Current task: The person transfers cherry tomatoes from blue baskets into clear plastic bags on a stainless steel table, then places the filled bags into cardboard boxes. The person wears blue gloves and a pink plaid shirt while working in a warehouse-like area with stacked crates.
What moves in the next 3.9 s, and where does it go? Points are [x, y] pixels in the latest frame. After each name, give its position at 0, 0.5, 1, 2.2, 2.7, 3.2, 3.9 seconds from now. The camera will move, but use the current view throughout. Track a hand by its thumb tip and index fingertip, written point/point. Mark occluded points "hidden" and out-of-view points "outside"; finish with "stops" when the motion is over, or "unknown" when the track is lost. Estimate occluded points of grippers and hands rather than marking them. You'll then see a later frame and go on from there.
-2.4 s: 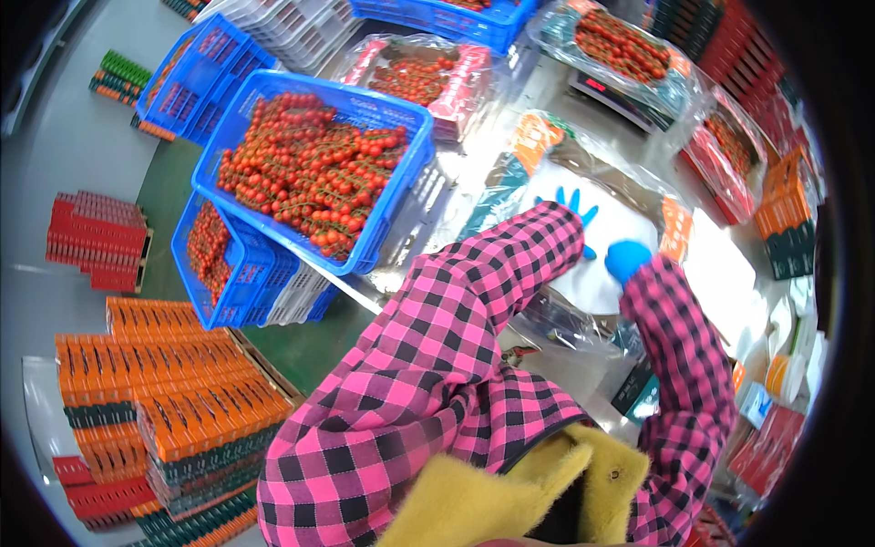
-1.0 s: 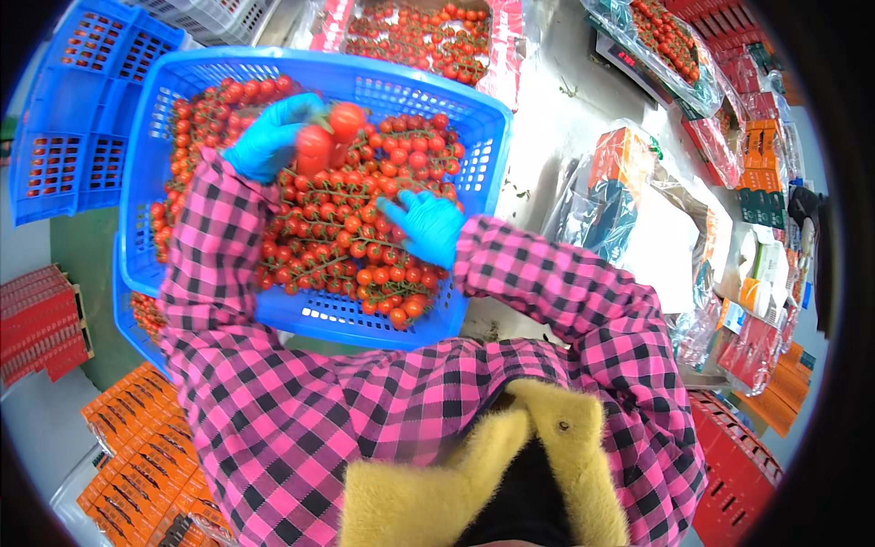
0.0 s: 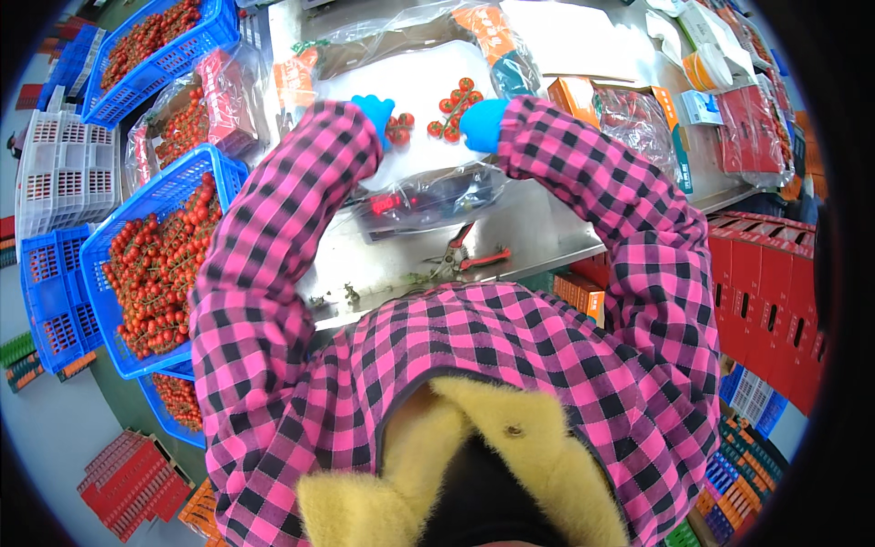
cherry tomato truss: [399, 130] hidden hidden [367, 154] stops
cherry tomato truss: [455, 109] [445, 129] [418, 133] stops
cherry tomato truss: hidden hidden hidden hidden hidden [176, 274] [176, 205]
cherry tomato truss: hidden hidden hidden hidden hidden [189, 266] [297, 103]
left hand: [394, 143]/[388, 113] [405, 157]/[403, 132] [152, 287]/[146, 265] [391, 145]/[399, 120] [175, 284]/[174, 276] [171, 280]/[172, 252] [158, 196]/[194, 177]
right hand: [469, 139]/[471, 136] [462, 123]/[446, 111] [302, 143]/[294, 134] [456, 107]/[449, 88] [217, 228]/[209, 222] [203, 255]/[197, 251] [330, 105]/[325, 95]

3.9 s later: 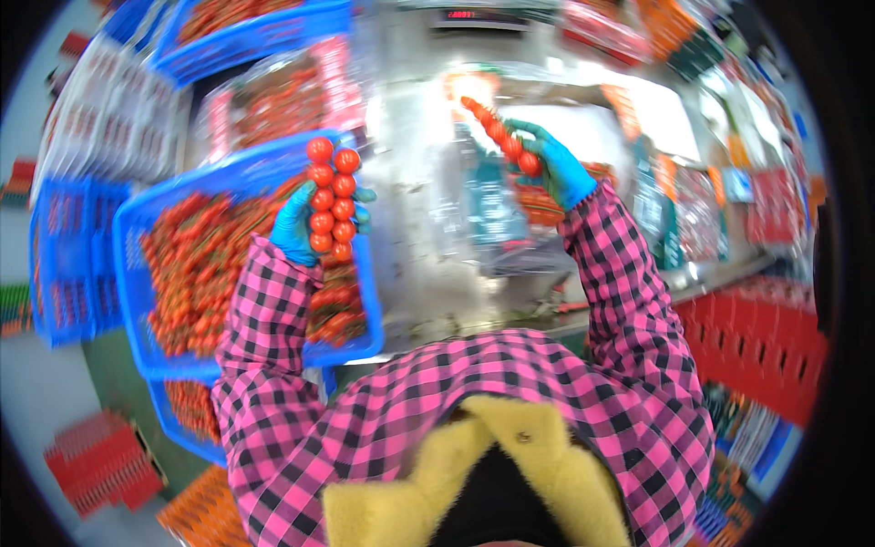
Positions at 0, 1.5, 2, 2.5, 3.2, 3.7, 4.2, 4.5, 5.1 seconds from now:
cherry tomato truss: [332, 196] [229, 309] [484, 131] [534, 171] [427, 149] [530, 122] hidden hidden hidden
cherry tomato truss: [500, 134] hidden [572, 154] [572, 154] [572, 154] [572, 154] [572, 154] [572, 154] hidden
cherry tomato truss: hidden [314, 246] [566, 123] [571, 126] [571, 126] [571, 126] [571, 126] [571, 126] hidden
cherry tomato truss: hidden hidden hidden hidden hidden hidden [298, 243] [437, 143] [566, 120]
left hand: [315, 178]/[360, 171] [205, 298]/[242, 272] [491, 132]/[499, 120] [538, 192]/[526, 163] [451, 191]/[433, 129] [538, 163]/[536, 149] [395, 340]/[400, 319] [393, 222]/[398, 197] [587, 199]/[583, 174]
right hand: [521, 145]/[506, 132] [328, 246]/[330, 239] [568, 115]/[557, 118] [537, 172]/[527, 158] [444, 216]/[422, 193] [557, 131]/[546, 114] [305, 247]/[303, 231] [430, 161]/[424, 121] [576, 106]/[560, 91]

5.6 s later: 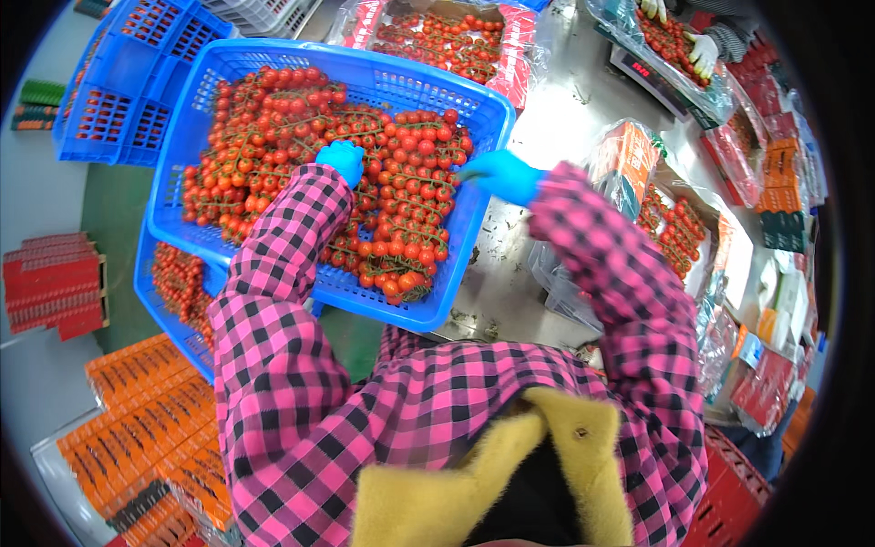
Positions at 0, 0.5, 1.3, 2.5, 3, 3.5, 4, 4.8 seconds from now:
cherry tomato truss: [349, 137] [360, 154] [651, 263] [544, 289] [646, 265] hidden hidden hidden
cherry tomato truss: hidden [425, 180] [621, 281] hidden hidden hidden hidden hidden
left hand: [353, 165]/[351, 157] [357, 132]/[364, 137] [663, 238]/[663, 254] [543, 309]/[532, 282] [632, 280]/[637, 256] [611, 295]/[633, 267] [387, 153]/[383, 121] [346, 89]/[403, 100]
right hand: [487, 184]/[472, 174] [450, 187]/[458, 186] [628, 296]/[630, 266] [600, 263]/[594, 252] [630, 291]/[639, 262] [638, 304]/[648, 270] [553, 197]/[542, 180] [423, 132]/[415, 117]

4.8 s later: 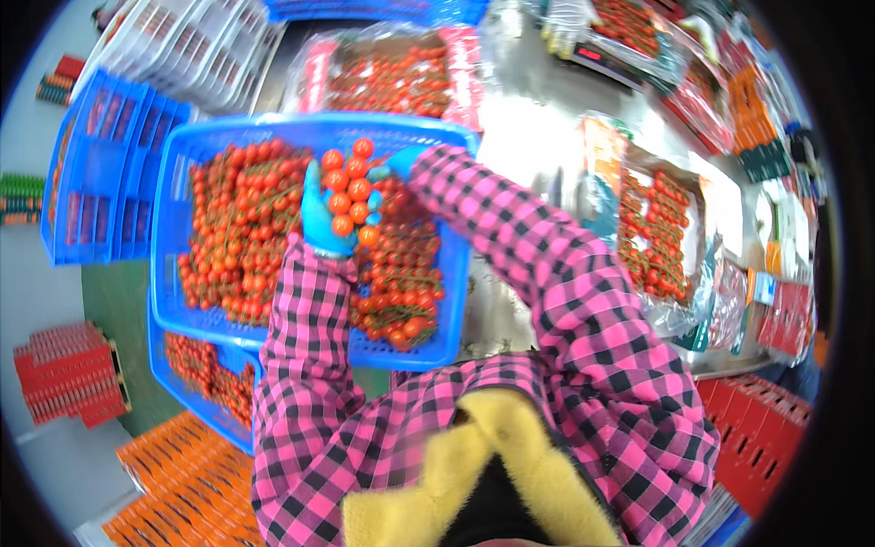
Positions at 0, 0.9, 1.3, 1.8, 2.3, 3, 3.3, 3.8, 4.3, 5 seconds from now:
cherry tomato truss: [350, 191] [634, 238] hidden hidden hidden hidden hidden hidden hidden hidden
cherry tomato truss: hidden hidden hidden [393, 224] [627, 189] hidden hidden hidden hidden hidden
cherry tomato truss: hidden hidden hidden hidden [402, 274] [406, 282] [403, 247] [630, 199] hidden hidden
left hand: [312, 161]/[368, 158] [625, 266]/[624, 237] [395, 268]/[399, 264] [403, 283]/[403, 277] [398, 275]/[394, 270] [383, 299]/[398, 272] [393, 262]/[395, 235] [620, 213]/[626, 175] [624, 243]/[635, 212] [274, 240]/[270, 234]
right hand: [397, 175]/[386, 162] [652, 251]/[655, 218] [607, 207]/[599, 188] [411, 239]/[420, 235] [644, 201]/[645, 197] [439, 274]/[422, 255] [441, 265]/[447, 239] [647, 202]/[660, 174] [667, 202]/[670, 177] [305, 188]/[306, 182]

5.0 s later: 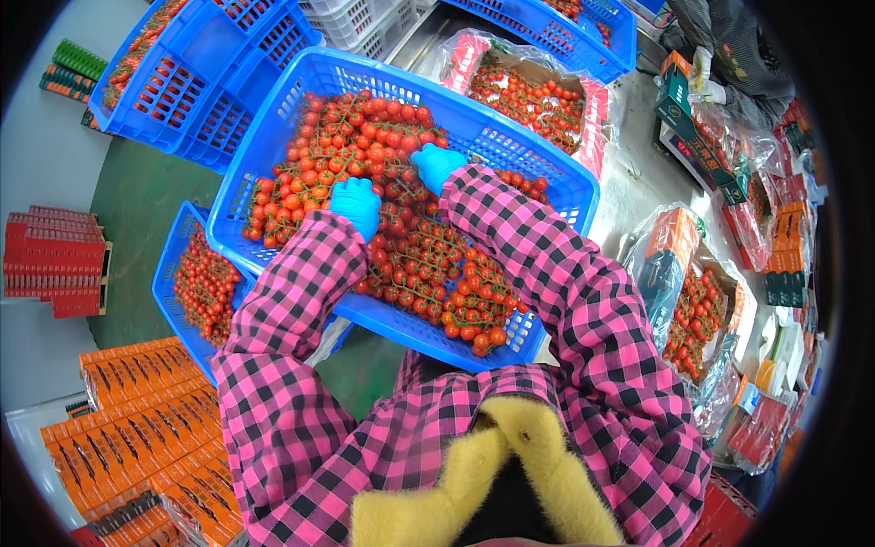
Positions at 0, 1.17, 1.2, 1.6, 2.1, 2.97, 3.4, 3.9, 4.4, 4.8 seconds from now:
cherry tomato truss: hidden hidden hidden hidden hidden [471, 224] [686, 307] hidden hidden hidden
left hand: [368, 207]/[366, 199] [655, 264]/[661, 247] [653, 267]/[658, 245] [664, 274]/[668, 247] [633, 351]/[640, 334] [475, 221]/[480, 226] [673, 307]/[682, 288] [688, 319]/[690, 296] [519, 237]/[518, 206] [511, 227]/[515, 203]
right hand: [418, 170]/[418, 165] [662, 335]/[667, 307] [663, 334]/[668, 308] [685, 274]/[687, 249] [712, 266]/[722, 248] [457, 259]/[497, 205] [679, 317]/[705, 305] [709, 330]/[718, 315] [635, 262]/[630, 245] [523, 220]/[523, 215]

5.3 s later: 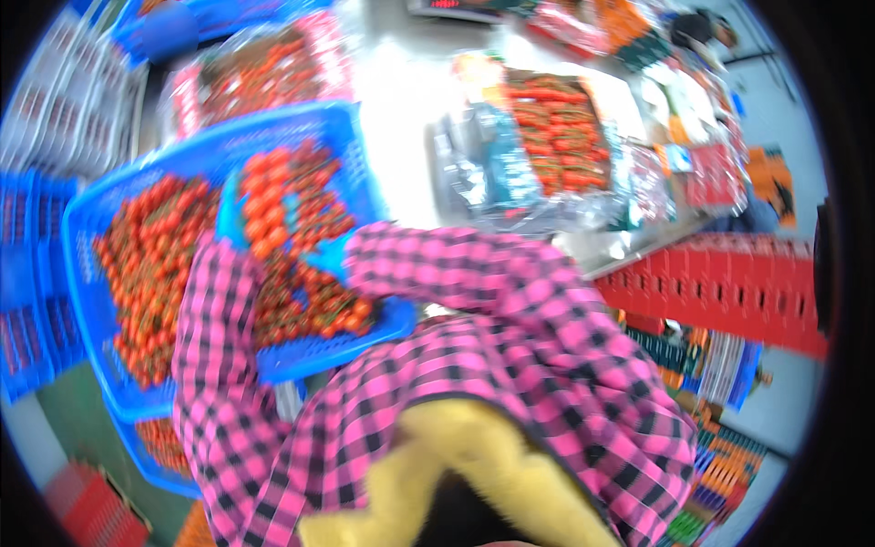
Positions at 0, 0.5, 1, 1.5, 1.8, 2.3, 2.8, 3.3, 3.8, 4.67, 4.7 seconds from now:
cherry tomato truss: [267, 202] [496, 145] [560, 151] [550, 166] hidden hidden hidden hidden hidden hidden hidden
cherry tomato truss: hidden hidden hidden hidden hidden hidden [208, 252] [176, 339] [181, 473] [197, 470] [196, 466]
left hand: [239, 163]/[277, 173] [521, 141]/[505, 119] [571, 168]/[570, 131] [548, 178]/[552, 134] [580, 185]/[581, 144] [321, 286]/[316, 289] [246, 268]/[245, 259] [157, 356]/[162, 309] [165, 496]/[149, 455] [182, 494]/[168, 455] [180, 492]/[168, 451]
right hand: [341, 268]/[302, 252] [577, 156]/[589, 141] [558, 168]/[552, 143] [555, 186]/[549, 148] [584, 178]/[584, 139] [517, 143]/[505, 136] [321, 179]/[312, 180] [334, 223]/[328, 225] [308, 269]/[308, 267] [286, 222]/[269, 205] [284, 209]/[267, 189]

